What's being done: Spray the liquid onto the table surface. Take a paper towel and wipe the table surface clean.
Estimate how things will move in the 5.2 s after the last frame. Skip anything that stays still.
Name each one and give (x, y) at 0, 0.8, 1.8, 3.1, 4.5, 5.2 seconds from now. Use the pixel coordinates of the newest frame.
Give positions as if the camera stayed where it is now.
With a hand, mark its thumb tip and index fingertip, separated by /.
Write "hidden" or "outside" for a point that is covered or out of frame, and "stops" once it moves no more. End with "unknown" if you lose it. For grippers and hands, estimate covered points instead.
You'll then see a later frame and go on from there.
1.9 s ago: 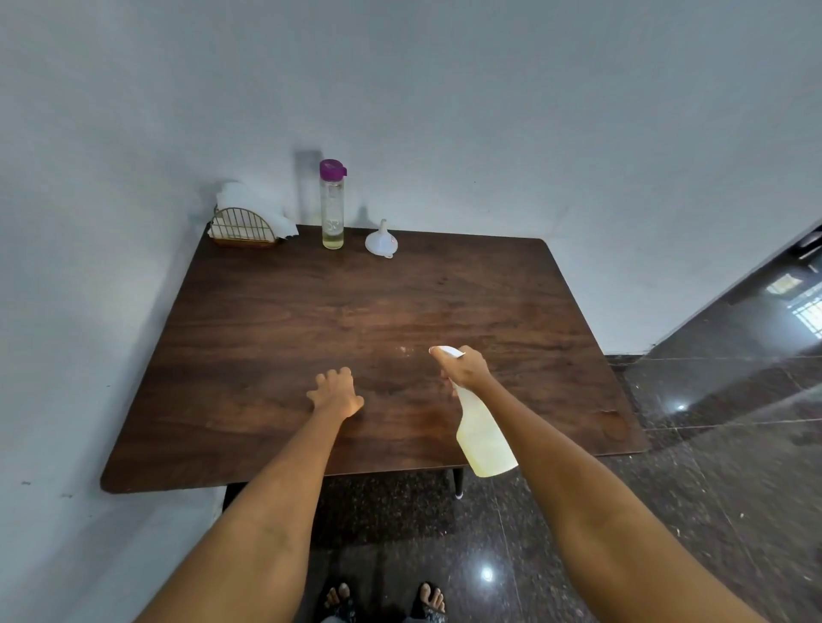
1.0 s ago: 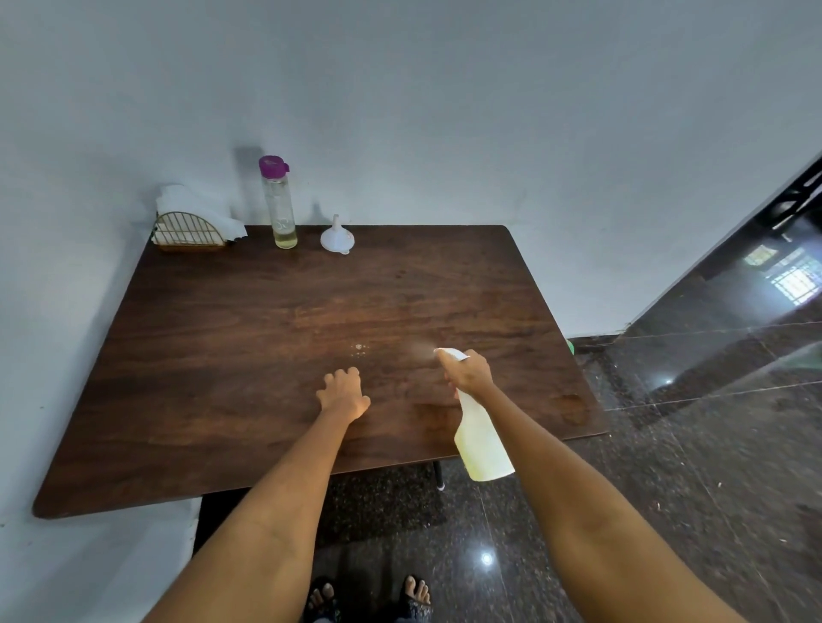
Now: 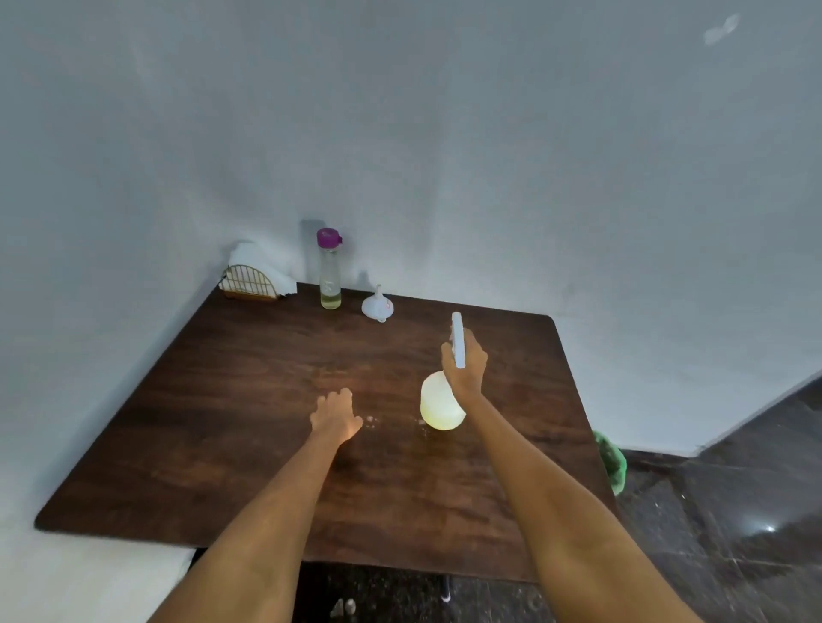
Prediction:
spray bottle with yellow liquid: (443, 389) (432, 294) (438, 301) stops
left hand: (358, 415)/(348, 394) (364, 326)/(362, 313) (429, 324)/(419, 291) (261, 345)/(257, 333) (209, 321)/(210, 311) (203, 266)/(229, 286)
right hand: (446, 345)/(449, 339) (432, 272)/(460, 265) (429, 324)/(442, 308) (314, 316)/(323, 308) (264, 241)/(266, 241) (254, 250)/(258, 252)

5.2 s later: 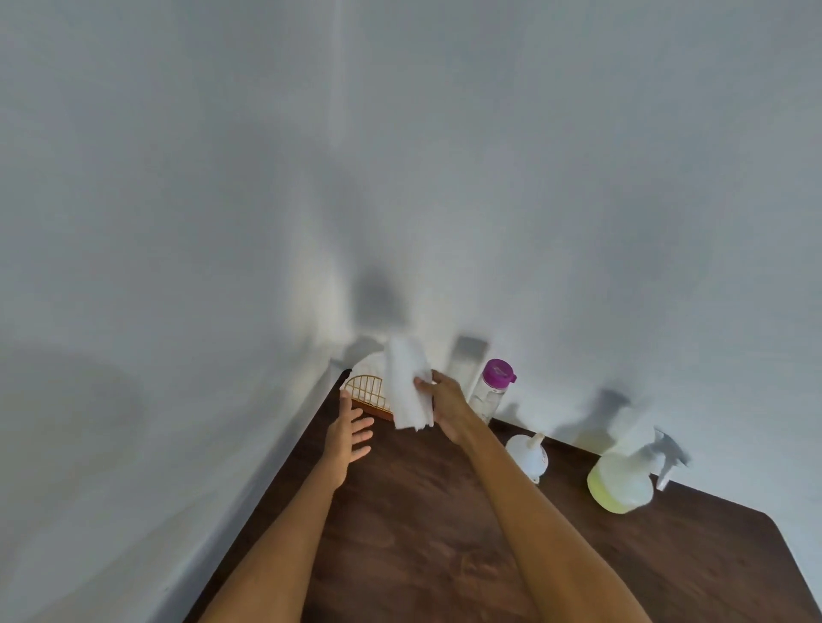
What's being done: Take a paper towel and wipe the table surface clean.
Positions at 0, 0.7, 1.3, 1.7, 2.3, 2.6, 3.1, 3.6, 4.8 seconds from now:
white paper towel: (407, 384) (483, 563) (388, 455) (358, 391) (346, 405) (335, 434) (336, 436) (390, 474) outside
white paper towel: (414, 392) (495, 602) (428, 467) (402, 429) (414, 364) (388, 380) (369, 375) hidden hidden
left hand: (347, 394)/(365, 411) (448, 560)/(442, 554) (401, 464)/(404, 457) (368, 400)/(371, 391) (333, 406)/(335, 403) (325, 422)/(322, 422) (333, 422)/(327, 423) (396, 465)/(393, 457) outside
right hand: (411, 382)/(410, 378) (517, 551)/(515, 547) (417, 498)/(411, 458) (404, 415)/(409, 388) (421, 331)/(417, 329) (382, 360)/(377, 357) (362, 371)/(367, 360) (403, 452)/(400, 461) outside

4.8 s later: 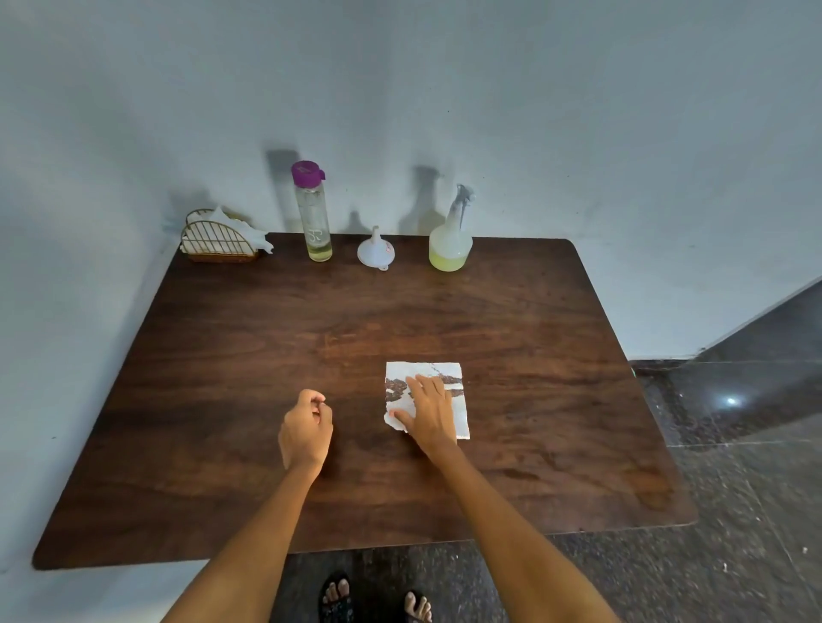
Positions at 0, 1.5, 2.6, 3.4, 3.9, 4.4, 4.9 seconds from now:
white paper towel: (425, 393) (422, 369) (426, 376) (438, 379) (413, 377) (317, 384) (402, 360)
left hand: (319, 405)/(322, 401) (396, 354)/(397, 354) (420, 380)/(410, 379) (320, 388)/(323, 384) (312, 387)/(315, 384) (283, 395)/(287, 376) (289, 400)/(294, 382)
right hand: (394, 408)/(406, 384) (443, 355)/(446, 355) (442, 366)/(429, 363) (441, 391)/(437, 381) (415, 392)/(406, 394) (320, 393)/(318, 388) (396, 370)/(391, 371)

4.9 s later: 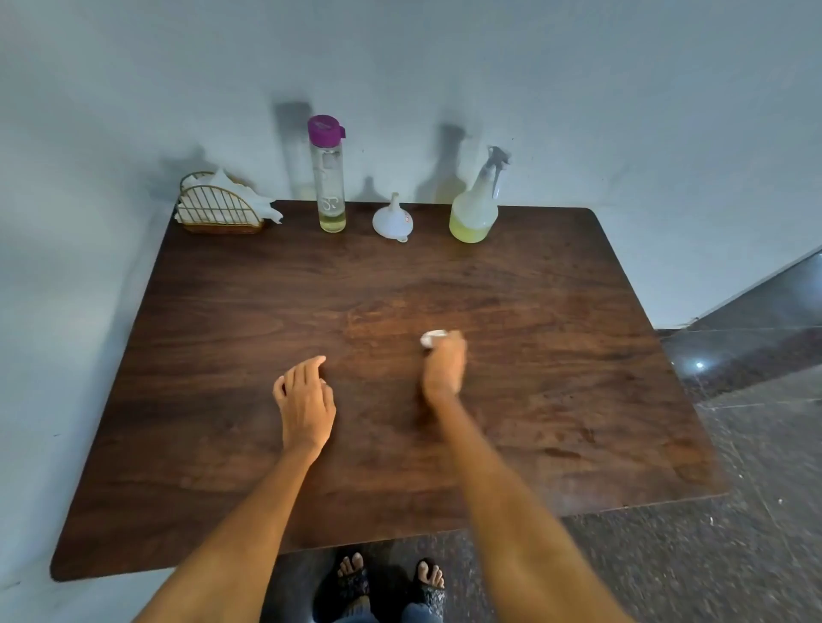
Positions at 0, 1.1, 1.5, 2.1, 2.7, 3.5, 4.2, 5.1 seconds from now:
white paper towel: (433, 339) (480, 294) (452, 295) (436, 325) (512, 395) (654, 426) (680, 389) (545, 342)
left hand: (318, 385)/(321, 365) (334, 338)/(330, 321) (338, 342)/(327, 322) (382, 370)/(369, 346) (427, 418)/(414, 393) (425, 433)/(414, 406) (420, 413)/(406, 389) (412, 409)/(400, 385)
right hand: (427, 350)/(421, 351) (477, 309)/(469, 303) (457, 306)/(450, 306) (451, 348)/(436, 335) (527, 428)/(510, 412) (653, 445)/(640, 427) (686, 411)/(671, 401) (554, 365)/(535, 353)

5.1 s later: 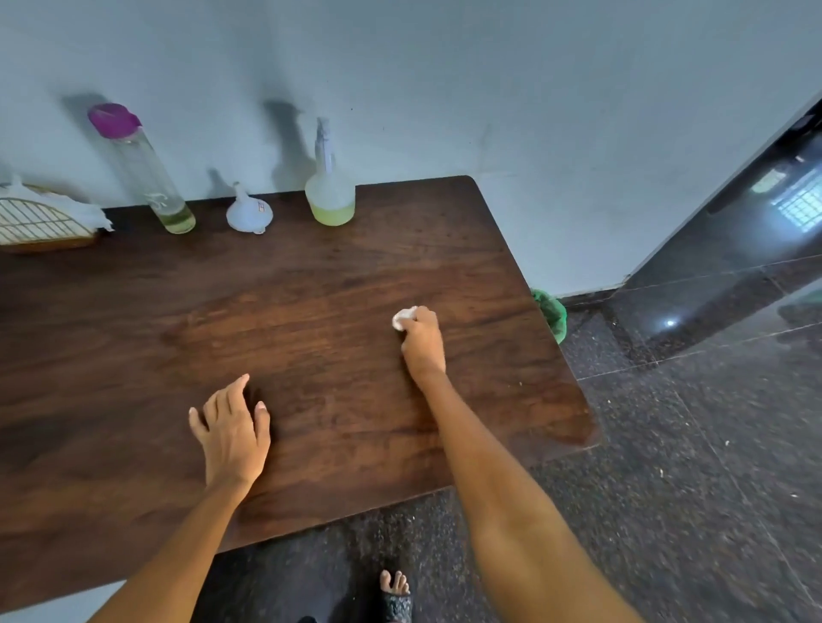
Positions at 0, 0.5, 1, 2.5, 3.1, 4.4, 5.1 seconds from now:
white paper towel: (405, 317) (479, 374) (486, 404) (420, 454) (599, 418) (137, 399) (248, 295)
left hand: (254, 409)/(240, 386) (235, 449)/(222, 423) (170, 472)/(157, 445) (213, 500)/(206, 469) (274, 484)/(264, 459) (83, 414)/(75, 393) (94, 385)/(88, 366)
right hand: (415, 340)/(398, 330) (482, 402)/(467, 382) (483, 431)/(476, 410) (424, 491)/(398, 476) (602, 437)/(582, 429) (156, 417)/(148, 418) (249, 308)/(246, 310)

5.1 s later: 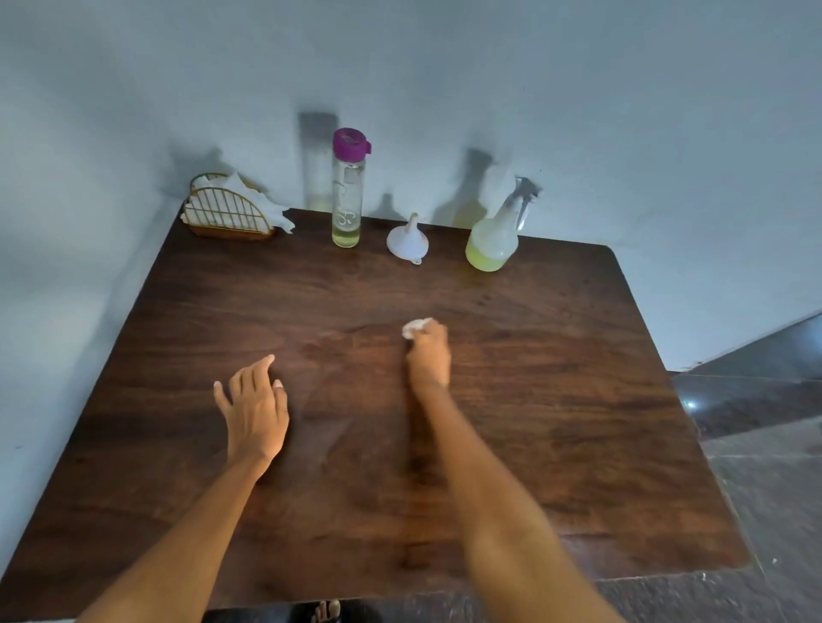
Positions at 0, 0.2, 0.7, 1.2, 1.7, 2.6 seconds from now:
white paper towel: (415, 328) (544, 346) (312, 455) (322, 569) (511, 569) (752, 443)
left hand: (271, 387)/(266, 365) (278, 392)/(274, 370) (241, 450)/(234, 427) (261, 563)/(254, 530) (398, 588)/(389, 550) (720, 426)/(722, 408)
right hand: (415, 341)/(409, 341) (546, 368)/(532, 360) (324, 486)/(310, 468) (342, 594)/(326, 571) (529, 619)/(503, 589) (755, 449)/(749, 440)

